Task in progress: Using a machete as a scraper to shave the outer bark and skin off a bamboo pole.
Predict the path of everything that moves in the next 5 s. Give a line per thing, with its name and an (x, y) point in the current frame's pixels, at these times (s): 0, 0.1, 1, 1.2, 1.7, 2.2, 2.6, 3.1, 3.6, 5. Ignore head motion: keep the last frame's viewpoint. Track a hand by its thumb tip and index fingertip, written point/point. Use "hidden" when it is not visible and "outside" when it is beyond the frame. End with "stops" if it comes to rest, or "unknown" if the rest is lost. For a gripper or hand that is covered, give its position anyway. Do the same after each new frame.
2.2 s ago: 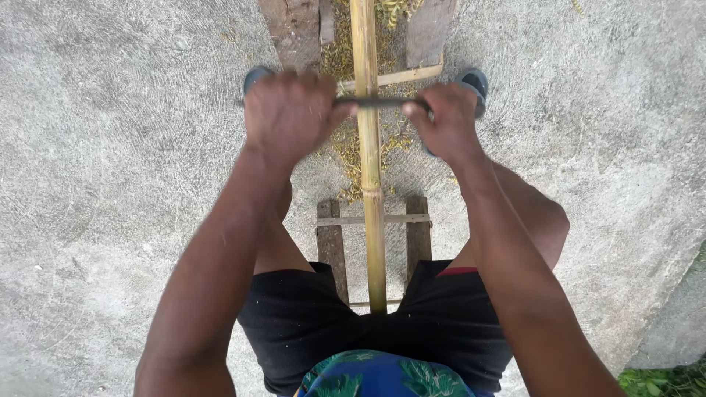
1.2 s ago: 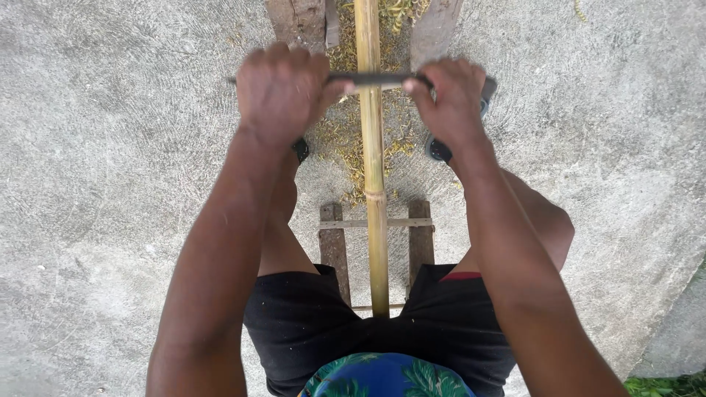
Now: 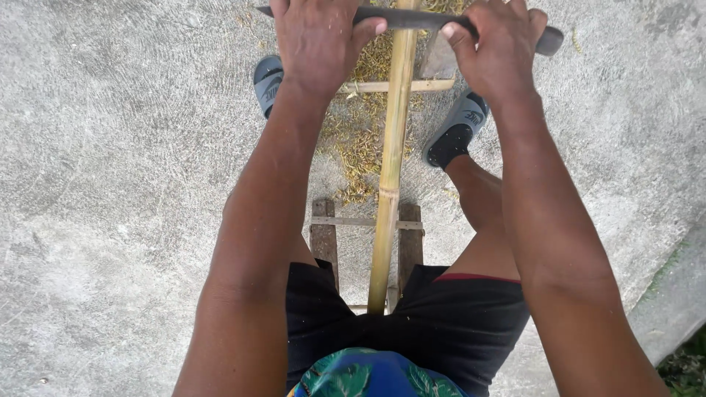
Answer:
machete with dark handle: (410, 20) (416, 18) (419, 48) (422, 8) (398, 165) (425, 34) (413, 116) (409, 172) (399, 172) (404, 15)
right hand: (448, 37)/(460, 49) (448, 32)/(465, 41) (449, 49)/(468, 61) (458, 17)/(471, 12) (417, 163)/(435, 167) (461, 48)/(475, 57) (440, 119)/(453, 126) (432, 174)/(447, 179) (413, 172)/(435, 172) (432, 32)/(438, 26)

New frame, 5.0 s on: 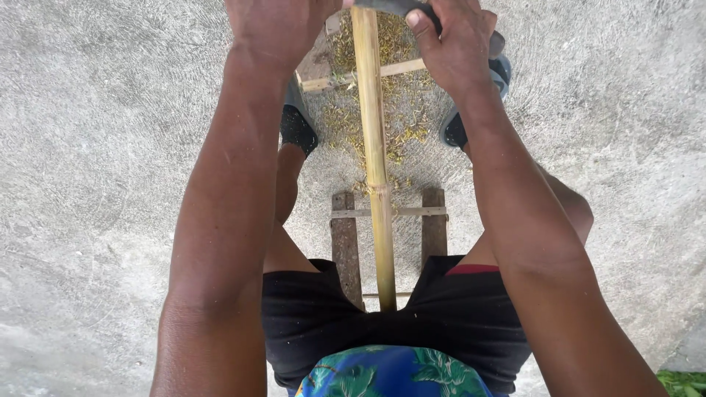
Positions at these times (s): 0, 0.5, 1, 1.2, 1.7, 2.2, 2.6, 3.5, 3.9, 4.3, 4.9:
machete with dark handle: (381, 3) (384, 146) (402, 89) (397, 78) (376, 22) (388, 7) (369, 87) (365, 16) (376, 128) (384, 198) (391, 159)
bamboo pole: (374, 157) (374, 157) (374, 157) (377, 145) (389, 157) stops
right hand: (411, 17)/(419, 8) (418, 151)/(432, 157) (440, 121)/(452, 134) (437, 108)/(451, 114) (406, 30)/(434, 43) (421, 25)/(448, 34) (397, 89)/(430, 102) (402, 27)/(424, 32) (400, 129)/(424, 136) (403, 191)/(427, 191) (402, 163)/(427, 160)

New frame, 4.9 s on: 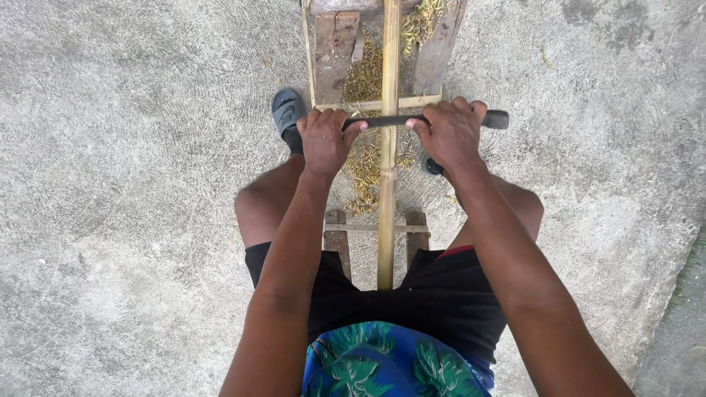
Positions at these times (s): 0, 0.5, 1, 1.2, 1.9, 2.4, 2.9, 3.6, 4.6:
machete with dark handle: (397, 120) (399, 160) (403, 198) (404, 173) (385, 179) (375, 190) (378, 156) (372, 189) (377, 163)
left hand: (367, 125)/(347, 124) (372, 163)/(351, 160) (381, 200)/(359, 188) (403, 213)/(376, 192) (397, 200)/(385, 200) (393, 204)/(380, 203) (392, 201)/(379, 200) (392, 200)/(379, 198) (394, 202)/(382, 203)
right hand: (406, 123)/(425, 125) (411, 162)/(427, 161) (418, 201)/(435, 205) (423, 185)/(438, 191) (394, 188)/(414, 183) (390, 189)/(411, 193) (394, 173)/(415, 176) (386, 197)/(408, 195) (390, 177)/(412, 181)

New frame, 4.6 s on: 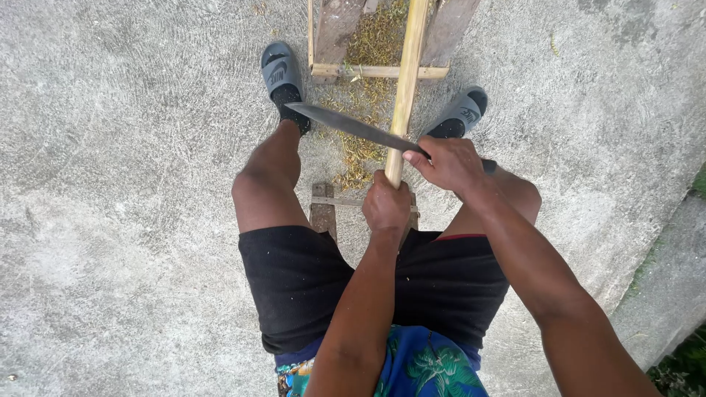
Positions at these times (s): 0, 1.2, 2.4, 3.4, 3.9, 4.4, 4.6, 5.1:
machete with dark handle: (390, 140) (391, 148) (412, 89) (444, 2) outside outside outside (413, 67)
left hand: (403, 184)/(389, 183) (404, 184)/(390, 182) (406, 186)/(396, 185) (401, 3)/outside outside unknown
right hand: (404, 158)/(425, 163) (405, 159)/(428, 158) (424, 112)/(440, 122) (460, 6)/(481, 20) unknown

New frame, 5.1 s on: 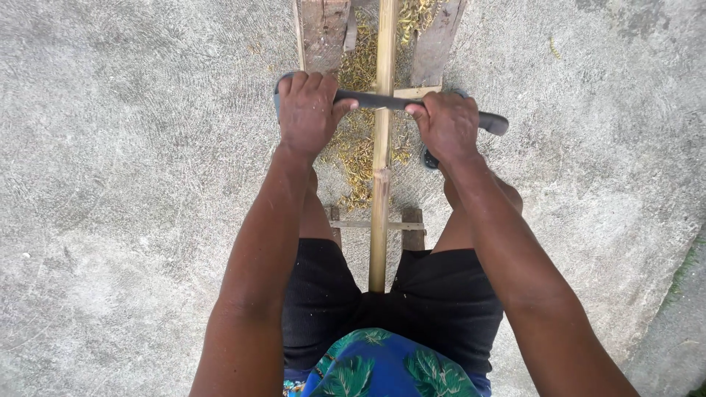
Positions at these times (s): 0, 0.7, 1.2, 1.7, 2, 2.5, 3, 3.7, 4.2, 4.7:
machete with dark handle: (388, 103) (384, 165) (395, 195) (408, 146) (404, 87) (399, 64) (393, 40) (373, 109) hidden hidden
left hand: (357, 105)/(332, 95) (354, 168)/(329, 162) (358, 200)/(335, 196) (387, 207)/(355, 182) (393, 182)/(376, 189) (382, 188)/(369, 190) stops
right hand: (405, 106)/(426, 118) (400, 168)/(422, 175) (404, 196)/(428, 200) (423, 162)/(438, 174) (420, 103)/(431, 116) outside/(421, 5) (396, 49)/(418, 62) (391, 118)/(404, 130) unknown

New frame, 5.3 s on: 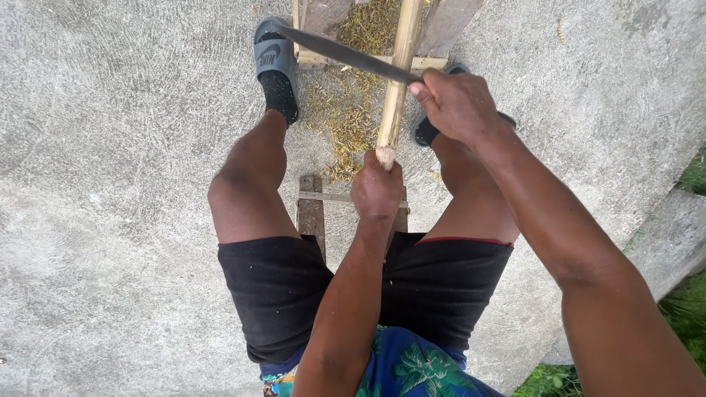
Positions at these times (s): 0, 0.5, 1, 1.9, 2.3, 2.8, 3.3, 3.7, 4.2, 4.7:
machete with dark handle: (395, 74) (401, 85) (408, 59) (420, 9) (398, 97) (405, 79) (413, 60) (420, 44) (423, 45) (420, 18)
right hand: (411, 88)/(430, 101) (415, 93)/(427, 105) outside (424, 15)/(445, 31) (409, 111)/(428, 121) outside/(448, 19) unknown

